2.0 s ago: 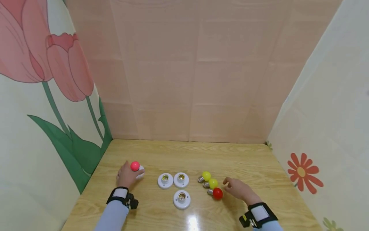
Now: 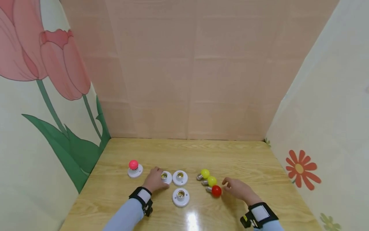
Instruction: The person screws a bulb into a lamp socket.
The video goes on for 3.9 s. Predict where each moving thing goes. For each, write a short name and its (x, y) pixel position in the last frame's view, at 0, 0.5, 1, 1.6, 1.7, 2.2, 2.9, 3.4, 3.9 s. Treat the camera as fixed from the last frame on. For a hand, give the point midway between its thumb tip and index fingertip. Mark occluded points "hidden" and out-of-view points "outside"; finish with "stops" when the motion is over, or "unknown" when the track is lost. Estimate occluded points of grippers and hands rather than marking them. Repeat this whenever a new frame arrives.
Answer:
white lamp socket: (165, 178) (166, 168) (174, 176) (176, 184) (177, 184) (178, 184) (182, 184) (191, 183) (192, 185)
red light bulb: (216, 191) (216, 191) (216, 191) (215, 190) (215, 190) (216, 189) (215, 177) (194, 170) (192, 175)
left hand: (176, 179) (177, 169) (185, 177) (187, 184) (187, 184) (189, 185) (193, 185) (202, 184) (204, 183)
right hand: (233, 187) (232, 187) (231, 187) (227, 189) (227, 190) (227, 191) (222, 178) (202, 169) (199, 174)

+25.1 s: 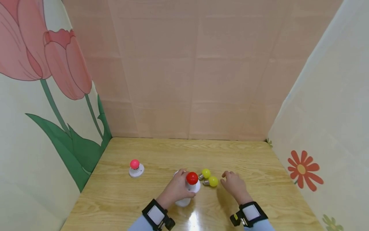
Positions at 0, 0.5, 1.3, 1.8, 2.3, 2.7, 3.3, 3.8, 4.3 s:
white lamp socket: (193, 185) (165, 170) (157, 173) stops
red light bulb: (192, 178) (162, 165) (155, 169) stops
left hand: (204, 185) (176, 171) (167, 174) (168, 173) (167, 170) (174, 160) (177, 199) (193, 191) (194, 197)
right hand: (232, 179) (231, 184) stops

